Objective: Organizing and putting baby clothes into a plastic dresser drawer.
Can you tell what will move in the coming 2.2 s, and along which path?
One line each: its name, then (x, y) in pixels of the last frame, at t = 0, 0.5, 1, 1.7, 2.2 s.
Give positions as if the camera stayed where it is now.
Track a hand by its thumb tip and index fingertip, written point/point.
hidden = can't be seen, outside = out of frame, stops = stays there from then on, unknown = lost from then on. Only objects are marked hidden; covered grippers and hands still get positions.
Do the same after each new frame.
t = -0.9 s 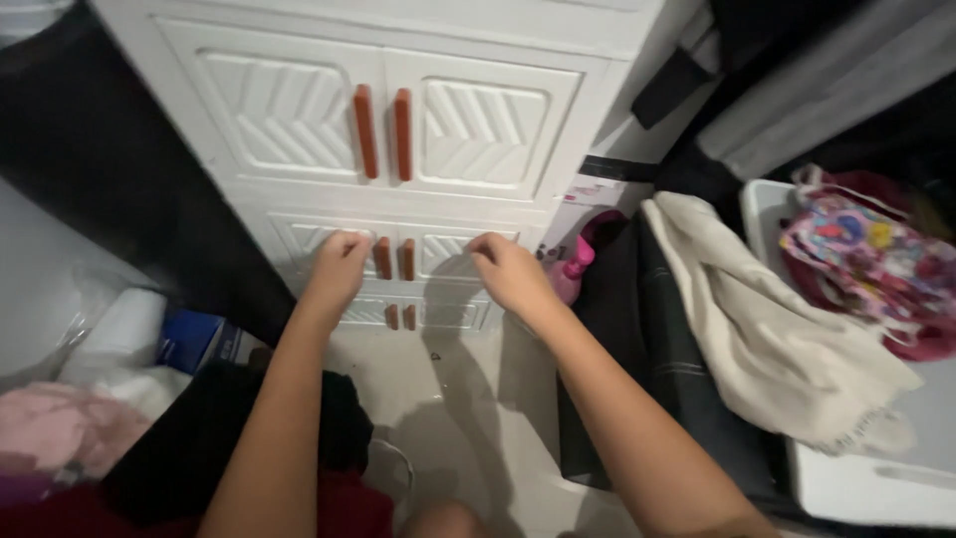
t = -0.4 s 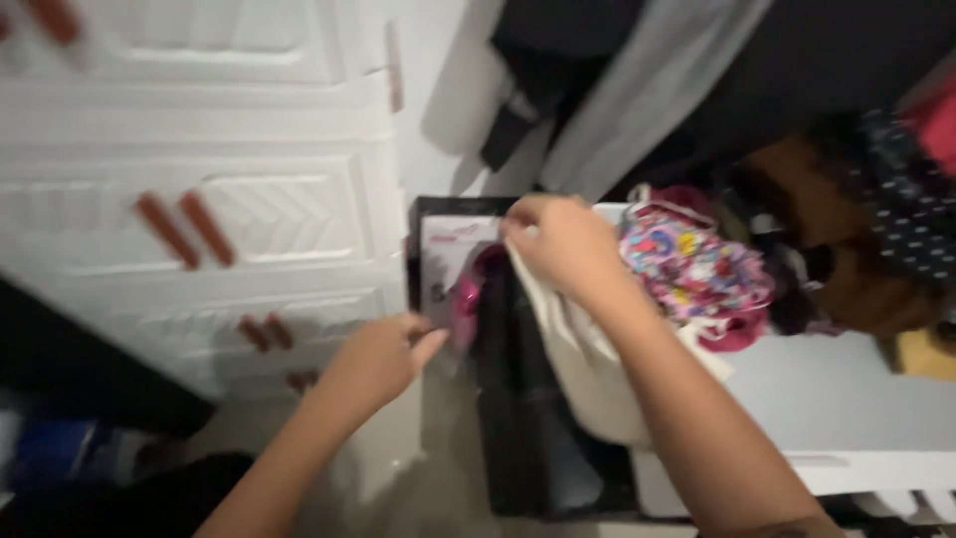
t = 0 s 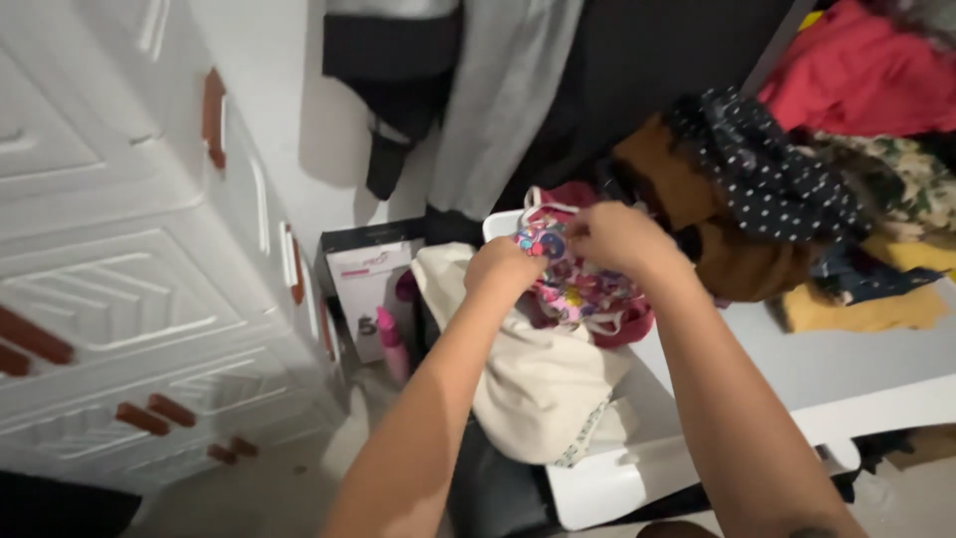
pink Hello Kitty print garment: (568, 269) (444, 145) outside outside outside
white plastic dresser door with brown handle: (113, 296) (113, 296) (113, 296) (90, 307) (132, 324)
left hand: (552, 253)/(518, 263) (404, 105)/(405, 90) outside outside outside
right hand: (579, 250)/(576, 240) (494, 166)/(465, 123) (26, 352)/(53, 350) outside (87, 467)/(121, 425)

